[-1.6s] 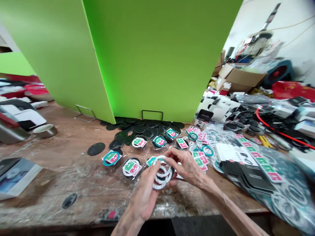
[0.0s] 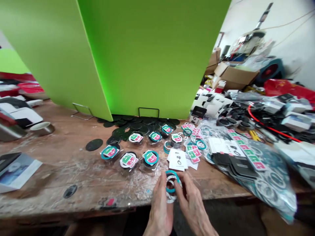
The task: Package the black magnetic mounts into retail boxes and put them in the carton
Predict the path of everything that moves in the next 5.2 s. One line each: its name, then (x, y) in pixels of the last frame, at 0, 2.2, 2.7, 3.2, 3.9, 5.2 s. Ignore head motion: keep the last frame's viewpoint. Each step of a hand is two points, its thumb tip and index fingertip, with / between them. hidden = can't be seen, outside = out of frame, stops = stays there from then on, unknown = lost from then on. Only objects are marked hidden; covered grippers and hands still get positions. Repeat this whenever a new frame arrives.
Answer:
black and white retail box: hidden (182, 205) (169, 224) outside (143, 207) (145, 204)
left hand: (168, 173)/(169, 169) (160, 197)/(163, 185) unknown
right hand: (176, 182)/(173, 175) (199, 209)/(198, 196) unknown

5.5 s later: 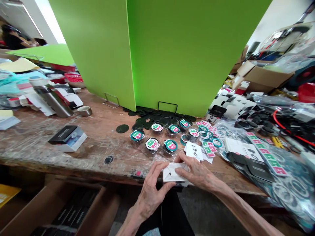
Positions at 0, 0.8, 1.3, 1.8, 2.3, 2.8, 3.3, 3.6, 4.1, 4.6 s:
black and white retail box: (174, 174) (164, 180) (138, 184) (142, 178) (142, 186) (147, 192) (168, 160) (170, 161) (173, 164) (173, 164)
bagged magnetic mount with teal ring: (170, 147) (170, 147) (169, 146) (170, 146) (167, 179) (162, 189) (167, 172) (169, 162) (172, 165) (172, 165)
black round adhesive pad: (123, 128) (123, 128) (123, 128) (123, 128) (123, 128) (123, 128) (123, 128) (123, 128) (121, 129) (116, 125)
white instruction leaflet: (194, 151) (194, 151) (194, 151) (194, 151) (194, 151) (194, 151) (194, 151) (194, 151) (195, 153) (202, 150)
left hand: (172, 182)/(169, 164) (164, 195)/(149, 162) (137, 196)/(128, 171) (138, 189)/(132, 166) (141, 203)/(144, 167) (145, 215)/(152, 174) (171, 173)/(155, 157) (171, 175)/(161, 155) (123, 129)/(121, 126) (117, 122)/(118, 125)
right hand: (177, 169)/(175, 166) (180, 180)/(174, 185) (169, 152)/(170, 141) (170, 152)/(169, 143) (174, 194)/(165, 173) (167, 206)/(158, 182) (171, 174)/(163, 171) (186, 173)/(176, 163) (194, 155)/(194, 148) (206, 147)/(205, 148)

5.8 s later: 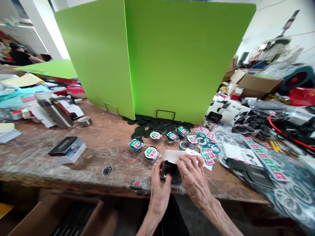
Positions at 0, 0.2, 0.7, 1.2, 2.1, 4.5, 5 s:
black and white retail box: (172, 170) (171, 171) (174, 171) (173, 171) (174, 171) (99, 157) (95, 155)
left hand: (169, 174)/(163, 160) (169, 174)/(163, 161) (171, 175)/(162, 162) (170, 175)/(163, 165) (167, 174)/(166, 163) (99, 160)/(90, 156) unknown
right hand: (184, 169)/(175, 164) (185, 168)/(176, 164) (183, 167)/(173, 164) (182, 171)/(172, 164) (185, 173)/(185, 159) (176, 180)/(174, 172) (246, 159)/(255, 159)

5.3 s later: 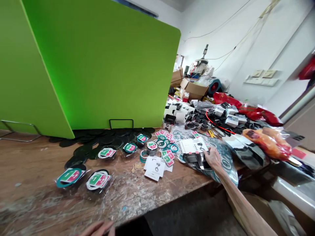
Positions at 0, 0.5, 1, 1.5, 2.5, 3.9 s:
black and white retail box: (196, 151) (153, 223) outside outside outside (119, 213)
right hand: (206, 150)/(209, 149) (171, 210)/(169, 193) (159, 233)/(144, 226) (143, 212)/(133, 208) (140, 214)/(128, 189) (129, 207)/(125, 190)

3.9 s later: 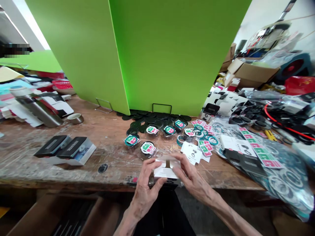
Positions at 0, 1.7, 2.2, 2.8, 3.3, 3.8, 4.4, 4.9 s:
black and white retail box: (166, 172) (116, 184) (123, 182) (143, 186) (159, 158) (166, 162) stops
bagged magnetic mount with white ring: (148, 149) (148, 149) (159, 154) (155, 185) (161, 173) (166, 164) stops
white instruction leaflet: (192, 154) (192, 154) (192, 154) (192, 154) (192, 154) (192, 154) (192, 153) (202, 148)
left hand: (162, 177)/(160, 162) (117, 194)/(100, 173) (119, 200)/(113, 170) (141, 206)/(147, 171) (162, 170)/(144, 155) (171, 177)/(158, 159) (132, 124)/(129, 126) (133, 116)/(132, 118)

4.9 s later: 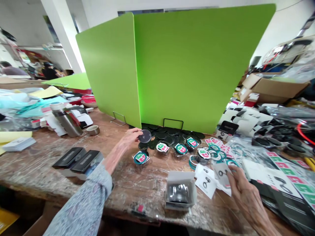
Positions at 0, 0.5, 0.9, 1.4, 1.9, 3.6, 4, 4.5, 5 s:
black and white retail box: (180, 191) (180, 191) (180, 188) (179, 186) (182, 190) (120, 178) (113, 161) stops
black round adhesive pad: (144, 136) (187, 146) (180, 192) (177, 184) hidden hidden hidden hidden hidden
white instruction leaflet: (223, 176) (197, 143) hidden hidden hidden hidden hidden hidden hidden
black and white retail box: hidden hidden hidden hidden hidden hidden hidden (269, 176) (284, 187)
left hand: (146, 132)/(145, 133) (181, 146)/(178, 144) (175, 196)/(170, 179) (174, 197)/(170, 178) (174, 199)/(169, 182) (115, 193)/(111, 185) (138, 188)/(136, 181) unknown
right hand: (226, 173)/(225, 169) (197, 145)/(194, 143) (192, 190)/(181, 187) (187, 191)/(180, 179) (197, 198)/(192, 179) (127, 206)/(123, 186) (152, 207)/(144, 193) (279, 188)/(300, 186) (307, 200)/(299, 196)

